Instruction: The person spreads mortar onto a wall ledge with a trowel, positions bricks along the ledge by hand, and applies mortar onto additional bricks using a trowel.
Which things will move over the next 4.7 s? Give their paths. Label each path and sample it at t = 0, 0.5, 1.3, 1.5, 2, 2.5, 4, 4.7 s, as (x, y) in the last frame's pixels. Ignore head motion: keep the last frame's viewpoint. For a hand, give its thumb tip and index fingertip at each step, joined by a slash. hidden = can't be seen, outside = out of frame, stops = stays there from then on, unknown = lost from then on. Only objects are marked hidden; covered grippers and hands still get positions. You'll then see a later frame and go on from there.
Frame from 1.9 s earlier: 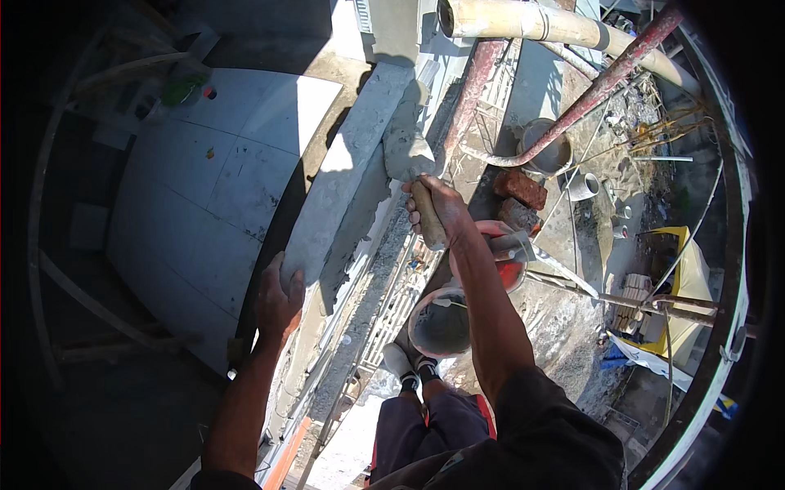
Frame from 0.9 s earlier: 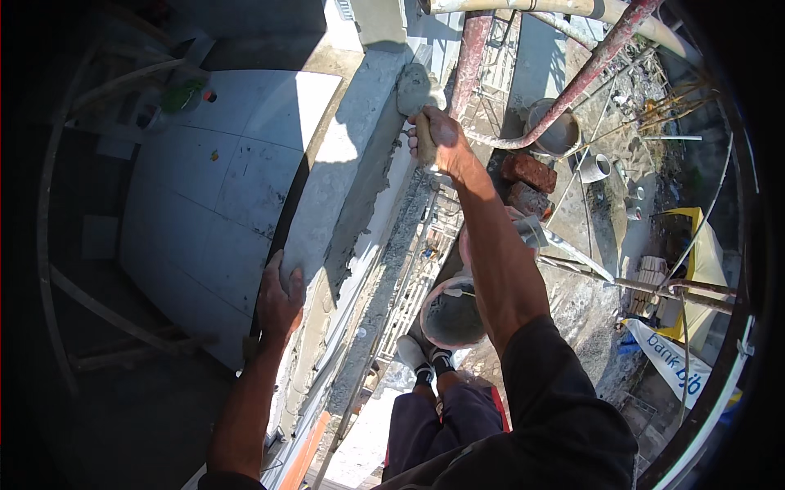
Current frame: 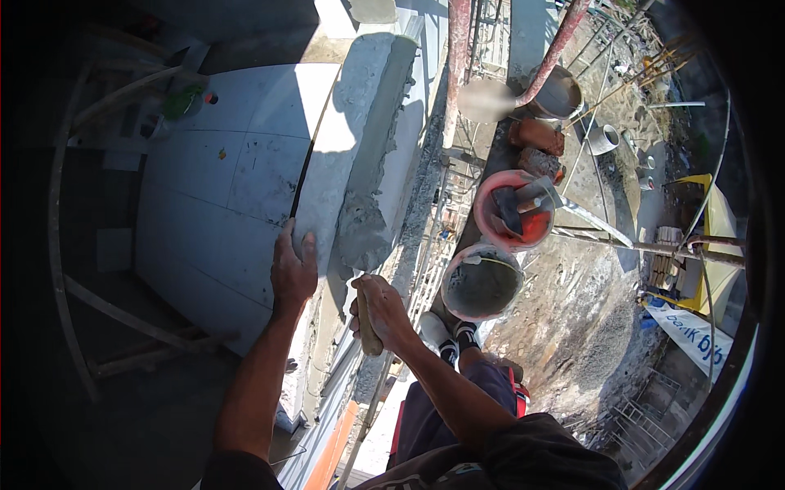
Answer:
wooden-handled trowel: (362, 269) (416, 350) (464, 289) stops
left hand: (310, 237)/(290, 222) (297, 233)/(281, 219) (280, 242)/(268, 231) (276, 245)/(264, 234) unknown
right hand: (365, 276)/(353, 287) (410, 366)/(408, 372) (503, 274)/(500, 278) (507, 237)/(510, 235) (498, 227)/(511, 225) (494, 227)/(503, 220) (579, 189)/(582, 192) (571, 93)/(569, 92)

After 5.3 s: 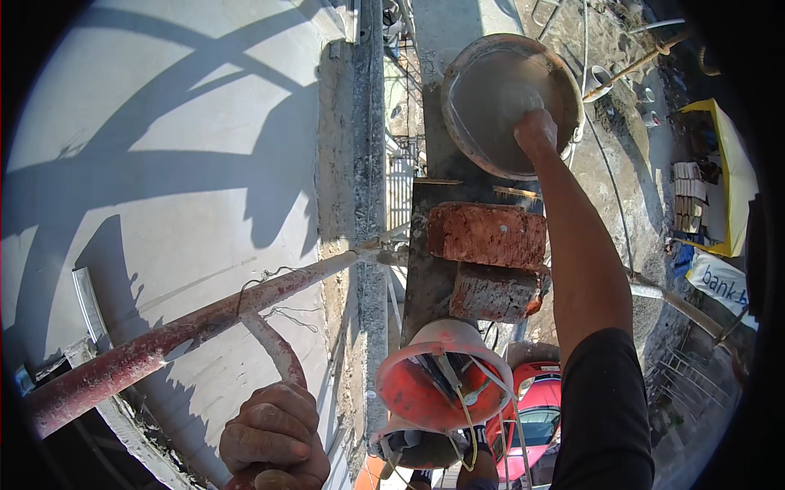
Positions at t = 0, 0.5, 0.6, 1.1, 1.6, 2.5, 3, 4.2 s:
clear plastic cup: (521, 104) (547, 82) (560, 102) (530, 228) (555, 250) (577, 297) (566, 326) (540, 70)
left hand: outside/(304, 449) (257, 460)/(287, 416) (254, 445)/(284, 409) (284, 415)/(287, 368) (351, 478)/(337, 458) outside outside (164, 472)/(218, 449)
right hand: (517, 122)/(522, 118) (563, 111)/(567, 102) (585, 153)/(585, 140) (526, 293)/(539, 280) (549, 303)/(565, 295) (563, 355)/(575, 341) (543, 406)/(557, 393) (554, 127)/(565, 104)

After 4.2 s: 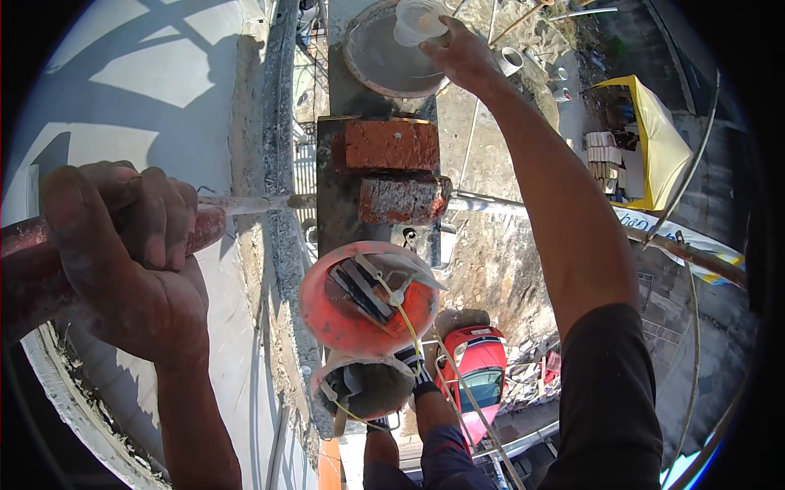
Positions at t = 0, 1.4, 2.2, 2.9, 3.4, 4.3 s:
brownish water bucket: (399, 49) (562, 270) (464, 401) (450, 389) (448, 390) (442, 384)
clear plastic cup: (420, 22) (416, 374) stops
left hand: (67, 181)/(130, 172) (137, 118)/(159, 153) (426, 421)/(427, 421) (429, 414)/(438, 415) (379, 410)/(413, 398) (414, 391)/(419, 390)
right hand: (422, 48)/(435, 36) (650, 265)/(641, 252) (509, 466)/(503, 467) (495, 452)/(484, 450) (489, 447)/(477, 443) (468, 436)/(453, 432)

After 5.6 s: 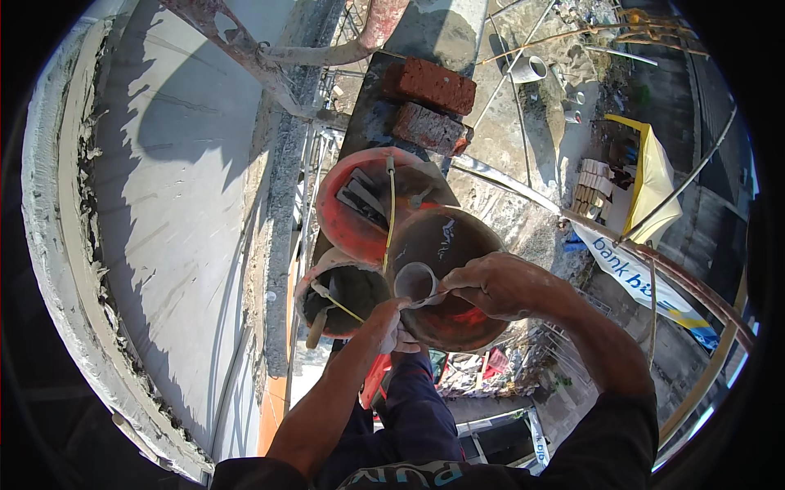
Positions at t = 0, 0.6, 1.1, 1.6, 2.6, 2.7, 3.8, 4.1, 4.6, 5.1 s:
brownish water bucket: (450, 279) (451, 278) (470, 283) (565, 210) (465, 27) (456, 29) (465, 25) stops
red clay brick: (437, 87) (437, 87) (437, 87) (437, 87) (437, 87) (437, 87) (479, 107) (499, 214) (369, 341) (298, 339)
left hand: (409, 295)/(418, 311) (409, 298)/(417, 313) (439, 315)/(426, 313) (525, 235)/(488, 228) (361, 342)/(357, 330) (363, 343)/(359, 332) (349, 344)/(339, 325) (381, 293)/(369, 266) (340, 375)/(336, 329) (264, 383)/(257, 323)
right hand: (456, 292)/(446, 290) (453, 284)/(443, 281) (521, 355)/(517, 347) (632, 234)/(638, 242) (497, 16)/(499, 8) (493, 19)/(499, 11) (502, 114)/(491, 125) (551, 249)/(486, 225) (435, 376)/(363, 347) (334, 369)/(320, 334)

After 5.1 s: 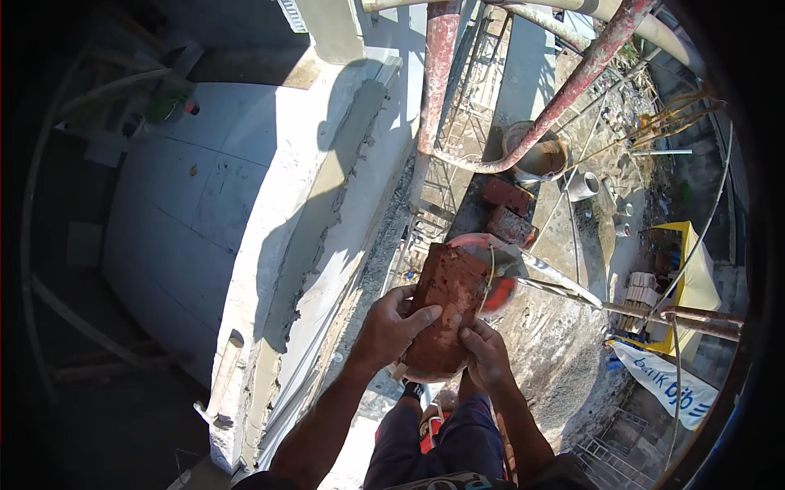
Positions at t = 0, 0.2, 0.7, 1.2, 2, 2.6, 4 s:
red clay brick: (444, 309) (423, 272) (386, 148) (379, 122) (365, 124) (361, 126) (342, 135)
left hand: (438, 309)/(423, 292) (404, 278)/(375, 248) (268, 208)/(243, 196) (272, 208)/(252, 198) (275, 208)/(253, 188) (329, 176)/(328, 140) (311, 188)/(313, 150)
right hand: (463, 331)/(452, 315) (445, 295)/(433, 283) (405, 157)/(402, 160) (393, 127)/(390, 137) (378, 130)/(381, 143) (373, 136)/(386, 146) (362, 142)/(377, 150)

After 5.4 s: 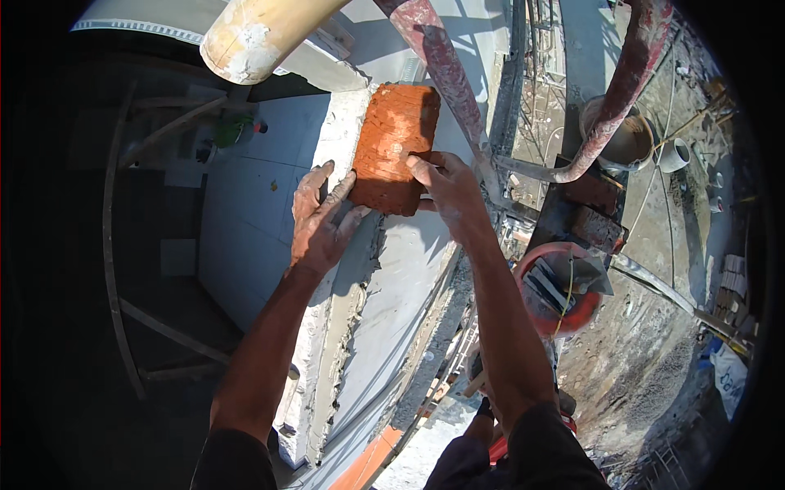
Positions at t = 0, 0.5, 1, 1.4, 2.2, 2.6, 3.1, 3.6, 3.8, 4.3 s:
red clay brick: (395, 148) (394, 149) (396, 148) (396, 149) (399, 149) (399, 148) (418, 142) (452, 231) (509, 303) (501, 373)
left hand: (360, 214)/(353, 179) (365, 213)/(354, 179) (366, 212)/(353, 177) (362, 210)/(356, 177) (372, 214)/(358, 175) (371, 209)/(358, 175) (346, 194)/(323, 162) (329, 198)/(303, 169) (380, 274)/(358, 234) (468, 358)/(495, 355)
right hand: (411, 161)/(418, 162) (409, 169)/(436, 137) (405, 172)/(434, 135) (405, 173)/(443, 134) (397, 164)/(446, 123) (405, 162)/(442, 120) (419, 157)/(450, 126) (505, 258)/(469, 234) (532, 332)/(493, 316) (514, 401)/(483, 388)

